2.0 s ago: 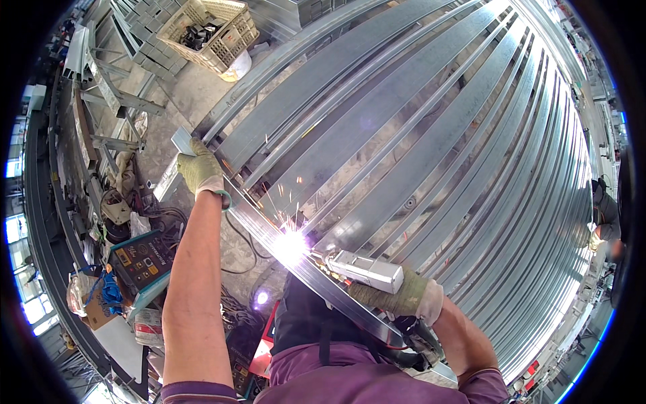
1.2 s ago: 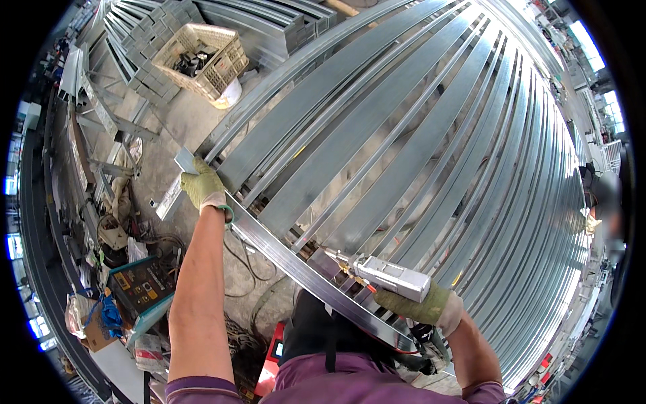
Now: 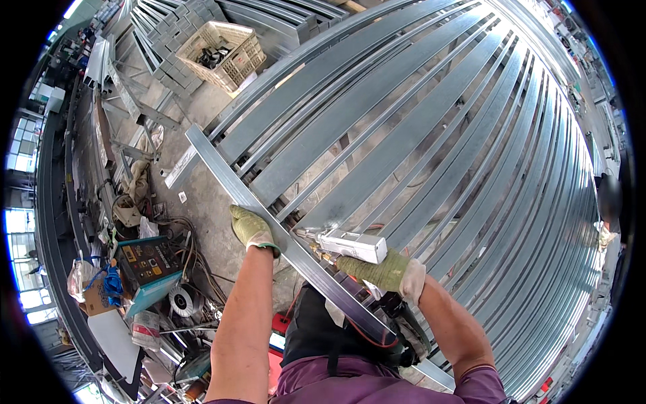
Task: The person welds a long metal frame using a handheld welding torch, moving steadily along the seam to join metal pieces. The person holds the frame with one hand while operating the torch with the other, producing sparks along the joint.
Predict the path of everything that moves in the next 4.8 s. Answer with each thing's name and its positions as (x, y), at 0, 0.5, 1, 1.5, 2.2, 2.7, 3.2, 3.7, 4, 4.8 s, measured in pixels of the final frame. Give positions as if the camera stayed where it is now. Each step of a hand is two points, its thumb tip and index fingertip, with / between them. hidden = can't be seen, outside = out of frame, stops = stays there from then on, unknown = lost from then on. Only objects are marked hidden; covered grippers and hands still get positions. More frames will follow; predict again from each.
silver handheld welding torch: (352, 245) (350, 248) (349, 250) (351, 251) (353, 254) (356, 257) (358, 259) (360, 261) (362, 263) (365, 267)
right hand: (342, 267)/(339, 251) (339, 272)/(335, 254) (338, 272)/(333, 254) (344, 271)/(336, 253) (342, 277)/(338, 255) (344, 279)/(340, 259) (354, 273)/(343, 258) (355, 276)/(346, 261) (352, 282)/(347, 263) (354, 288)/(348, 266)

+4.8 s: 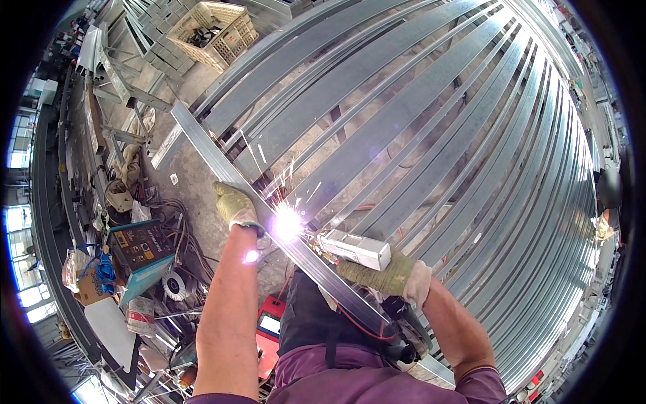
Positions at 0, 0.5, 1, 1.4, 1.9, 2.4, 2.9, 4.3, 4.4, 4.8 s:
silver handheld welding torch: (355, 249) (357, 252) (360, 255) (363, 259) (380, 264) (375, 271) (373, 272) (375, 276) (375, 276) (380, 283)
right hand: (343, 272)/(337, 248) (344, 273)/(339, 253) (347, 278)/(345, 257) (352, 279)/(349, 260) (369, 287)/(365, 267) (365, 292)/(358, 271) (362, 293)/(357, 274) (366, 298)/(362, 276) (367, 298)/(363, 278) (370, 304)/(368, 287)

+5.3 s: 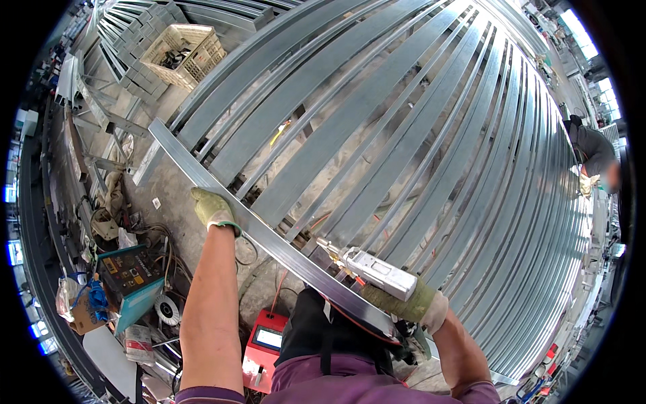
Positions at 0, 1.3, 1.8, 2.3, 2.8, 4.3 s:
silver handheld welding torch: (378, 274) (373, 258) (366, 263) (367, 265) (369, 267) (378, 272)
left hand: (195, 185)/(208, 195) (217, 208)/(229, 215) (217, 207)/(228, 215) (219, 205)/(231, 212) stops
right hand: (370, 300)/(363, 277) (366, 280)/(352, 264) (366, 283)/(350, 270) (362, 290)/(352, 275) (369, 285)/(353, 271) (371, 295)/(362, 280)

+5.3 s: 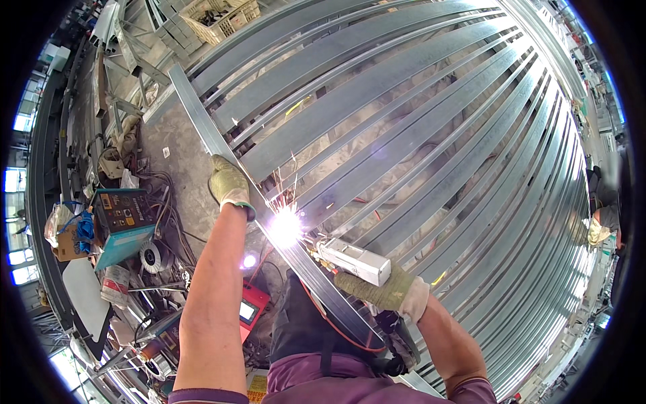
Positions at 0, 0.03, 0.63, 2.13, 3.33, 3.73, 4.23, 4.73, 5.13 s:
silver handheld welding torch: (355, 262) (356, 262) (359, 267) (364, 275) (373, 287) (372, 287) (371, 288) stops
right hand: (341, 283)/(339, 263) (341, 284)/(339, 263) (342, 290)/(340, 266) (351, 299)/(347, 281) (363, 308)/(359, 290) (363, 308)/(356, 287) (360, 312)/(356, 293) stops

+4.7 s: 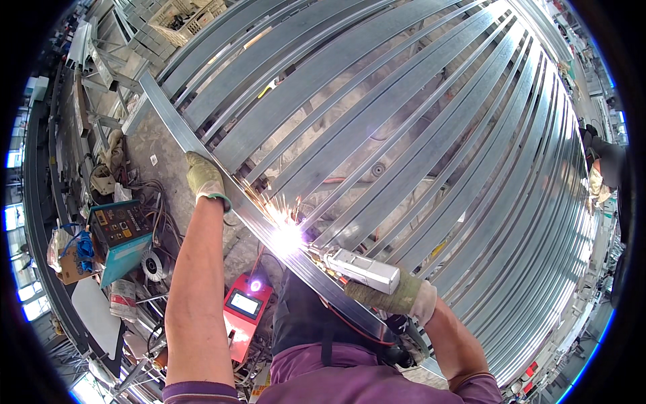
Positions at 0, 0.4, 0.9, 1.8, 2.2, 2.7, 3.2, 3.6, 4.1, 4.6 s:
silver handheld welding torch: (362, 271) (364, 272) (369, 280) (402, 291) (376, 268) (373, 273) (370, 274) (372, 277) (374, 280) (376, 282)
left hand: (186, 150)/(206, 161) (187, 150)/(204, 161) (188, 148)/(203, 161) (231, 195)/(245, 194) (229, 200)/(242, 203) stops
right hand: (352, 295)/(348, 276) (354, 296)/(348, 276) (358, 304)/(355, 285) (387, 321)/(386, 293) (364, 295)/(359, 274) (363, 295)/(352, 275) (361, 300)/(355, 278) (362, 305)/(355, 285) (364, 306)/(357, 284) (367, 309)/(362, 291)

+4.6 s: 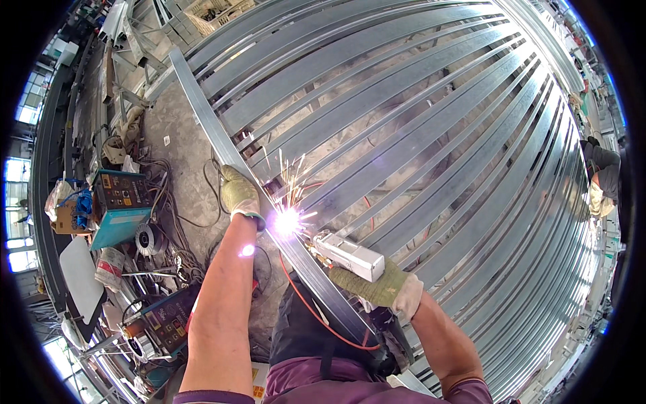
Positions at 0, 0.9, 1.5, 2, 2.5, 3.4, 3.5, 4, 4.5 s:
silver handheld welding torch: (349, 257) (354, 262) (358, 266) (359, 269) (361, 273) (369, 283) (377, 285) (372, 288) (372, 288)
right hand: (336, 281)/(335, 267) (341, 285)/(341, 274) (344, 289)/(341, 273) (344, 292)/(344, 275) (346, 295)/(346, 279) (357, 305)/(355, 287) (362, 307)/(360, 286) stops

